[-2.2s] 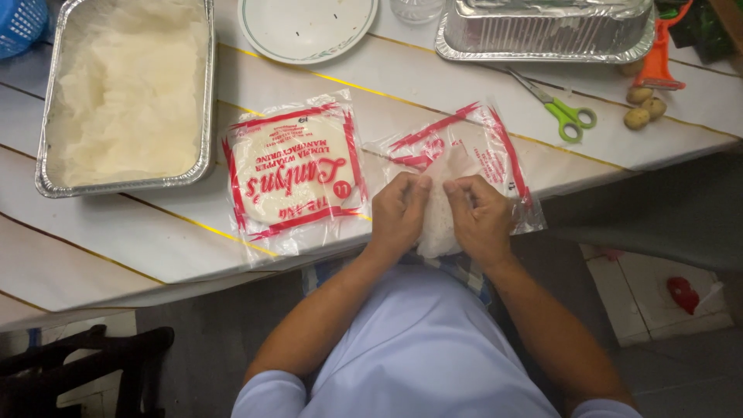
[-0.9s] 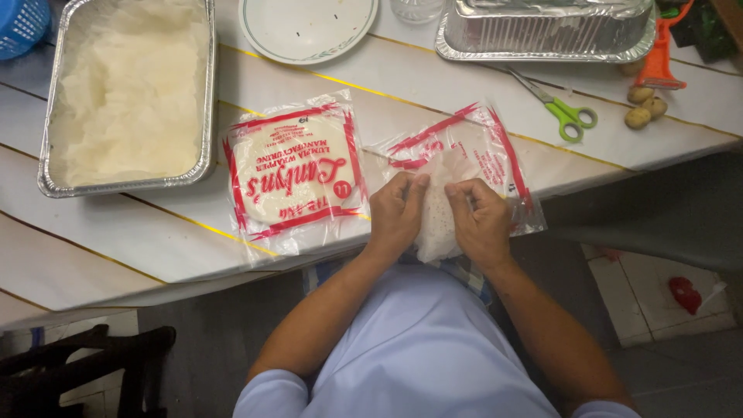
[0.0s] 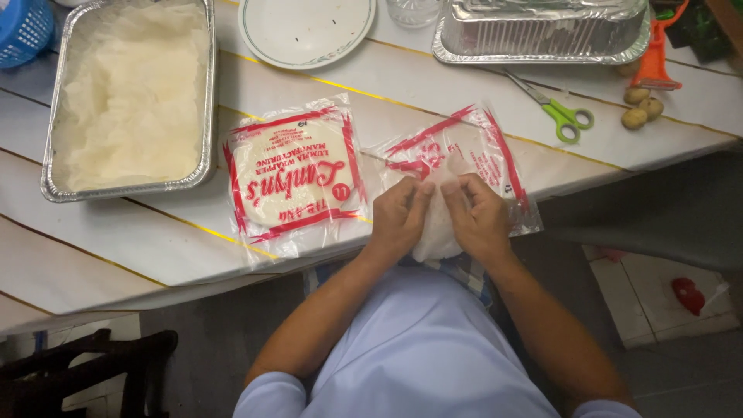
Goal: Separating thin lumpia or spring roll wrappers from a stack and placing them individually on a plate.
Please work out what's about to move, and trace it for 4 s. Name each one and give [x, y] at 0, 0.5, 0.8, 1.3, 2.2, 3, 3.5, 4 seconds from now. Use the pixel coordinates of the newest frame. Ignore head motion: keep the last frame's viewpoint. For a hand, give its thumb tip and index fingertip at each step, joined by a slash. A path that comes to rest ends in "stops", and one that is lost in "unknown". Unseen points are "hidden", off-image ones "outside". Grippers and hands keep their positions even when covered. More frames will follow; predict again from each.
left hand: [429, 182]/[429, 198] [428, 180]/[429, 192] [426, 176]/[429, 188] [425, 179]/[423, 184] [425, 175]/[422, 192] [418, 176]/[419, 190] [422, 178]/[420, 187] [425, 176]/[421, 183]

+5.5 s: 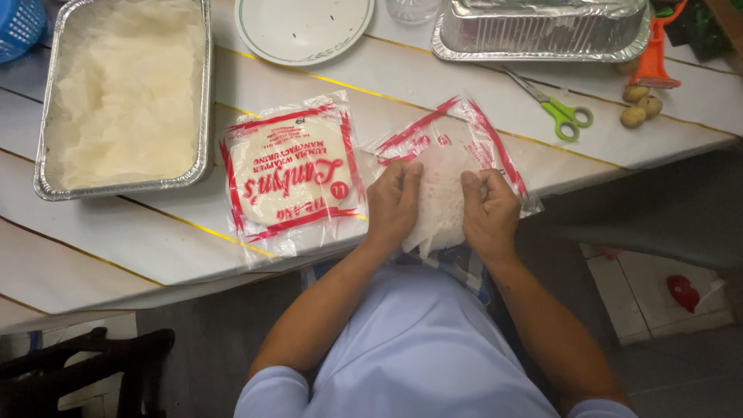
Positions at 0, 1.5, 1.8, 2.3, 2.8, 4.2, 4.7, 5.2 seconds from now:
left hand: [414, 166]/[417, 179] [453, 176]/[441, 169] [438, 168]/[435, 176] [420, 164]/[418, 171] [410, 159]/[410, 172] [441, 170]/[439, 173] [448, 175]/[439, 168] [426, 161]/[427, 163]
right hand: [475, 172]/[471, 191] [466, 170]/[464, 175] [459, 174]/[458, 181] [466, 173]/[465, 186] [473, 174]/[472, 184] [448, 176]/[458, 182] [444, 182]/[449, 185] [467, 172]/[468, 178]

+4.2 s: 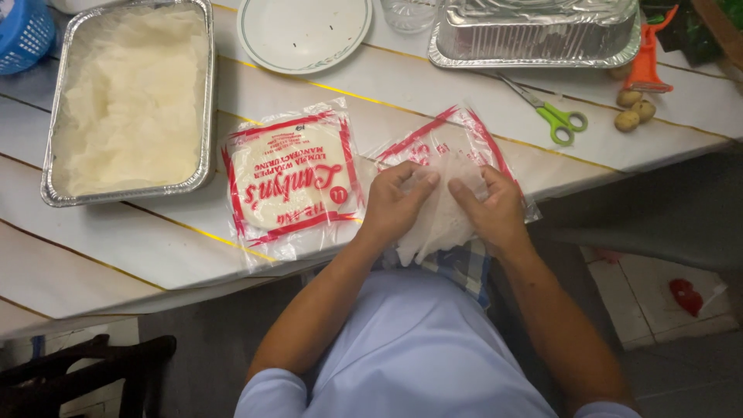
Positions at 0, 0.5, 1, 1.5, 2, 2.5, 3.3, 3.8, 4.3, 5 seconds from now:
thin white lumpia wrappers: [440, 208] [437, 212] [439, 206] [439, 203] [435, 198] [433, 197] [440, 189] [440, 193] [437, 194] [440, 207]
left hand: [437, 175]/[436, 177] [444, 179]/[435, 172] [422, 166]/[423, 168] [414, 168]/[416, 169] [407, 166]/[410, 171] [430, 175]/[420, 172] [419, 160]/[415, 171] [414, 165]/[414, 169] [409, 168]/[407, 170] [442, 177]/[436, 175]
right hand: [444, 180]/[453, 186] [440, 185]/[445, 189] [463, 176]/[464, 182] [467, 177]/[468, 183] [471, 178]/[472, 183] [456, 174]/[455, 182] [465, 176]/[466, 174] [480, 169]/[478, 175] [474, 172]/[474, 177] [454, 195]/[468, 182]

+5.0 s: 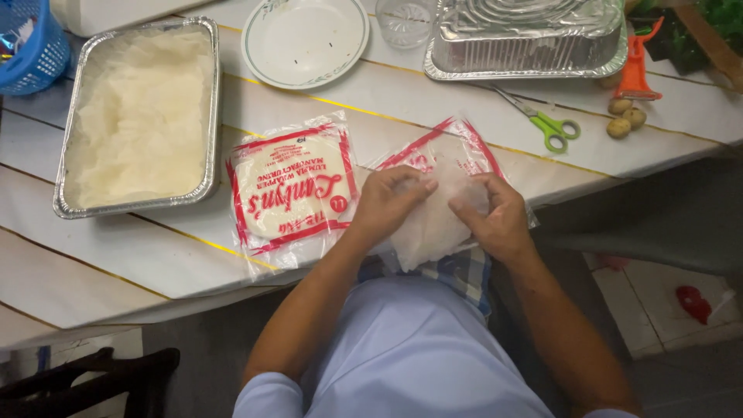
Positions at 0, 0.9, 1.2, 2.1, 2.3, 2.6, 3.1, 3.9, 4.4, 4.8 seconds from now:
left hand: [438, 183]/[431, 182] [408, 173]/[409, 187] [403, 173]/[405, 189] [396, 176]/[397, 188] [414, 183]/[408, 186] [424, 181]/[416, 179] [435, 180]/[431, 186] [406, 175]/[408, 191] [397, 173]/[402, 191] [391, 172]/[395, 191]
right hand: [450, 201]/[463, 189] [458, 185]/[461, 202] [460, 183]/[462, 200] [466, 186]/[468, 201] [459, 183]/[465, 201] [455, 189]/[458, 201] [453, 186]/[460, 201] [461, 182]/[462, 195] [466, 183]/[466, 193] [471, 183]/[470, 191]

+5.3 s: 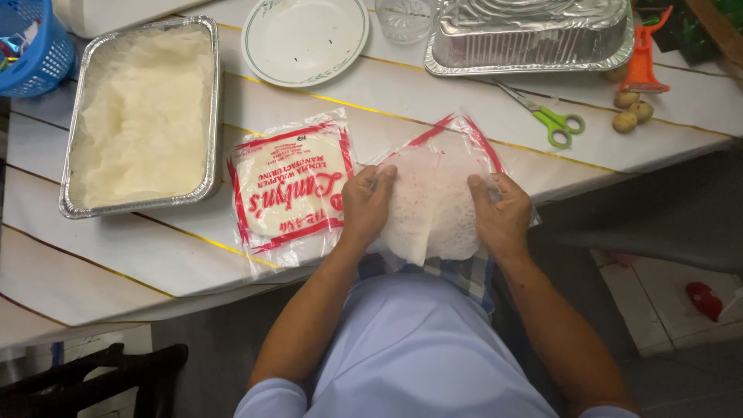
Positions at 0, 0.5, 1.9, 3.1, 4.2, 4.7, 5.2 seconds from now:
left hand: [385, 168]/[391, 183] [391, 170]/[392, 181] [390, 176]/[379, 169] [388, 168]/[387, 165] [399, 154]/[401, 156] [375, 156]/[374, 162] [395, 163]/[395, 168]
right hand: [477, 177]/[476, 188] [482, 177]/[481, 187] [465, 202]/[473, 187] [496, 183]/[490, 190] [484, 189]/[481, 192] [465, 172]/[469, 176] [446, 173]/[457, 174]

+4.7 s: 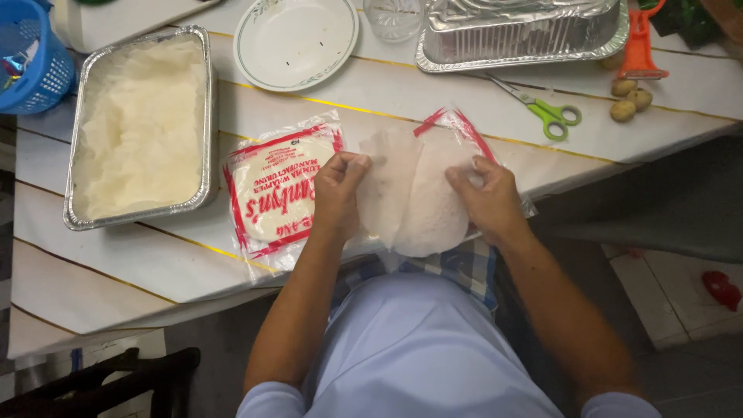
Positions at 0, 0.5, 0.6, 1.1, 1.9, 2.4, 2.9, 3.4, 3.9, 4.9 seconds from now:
left hand: [366, 158]/[365, 164] [386, 165]/[387, 169] [389, 168]/[385, 171] [404, 166]/[398, 173] [366, 160]/[373, 176] [360, 161]/[367, 175] [353, 162]/[362, 175] [352, 162]/[359, 175] [347, 160]/[355, 172] [337, 153]/[344, 167]
right hand: [457, 170]/[461, 174] [436, 173]/[447, 174] [443, 174]/[454, 172] [452, 166]/[459, 172] [471, 162]/[470, 174] [473, 160]/[472, 173] [477, 160]/[477, 175] [481, 159]/[480, 173] stops

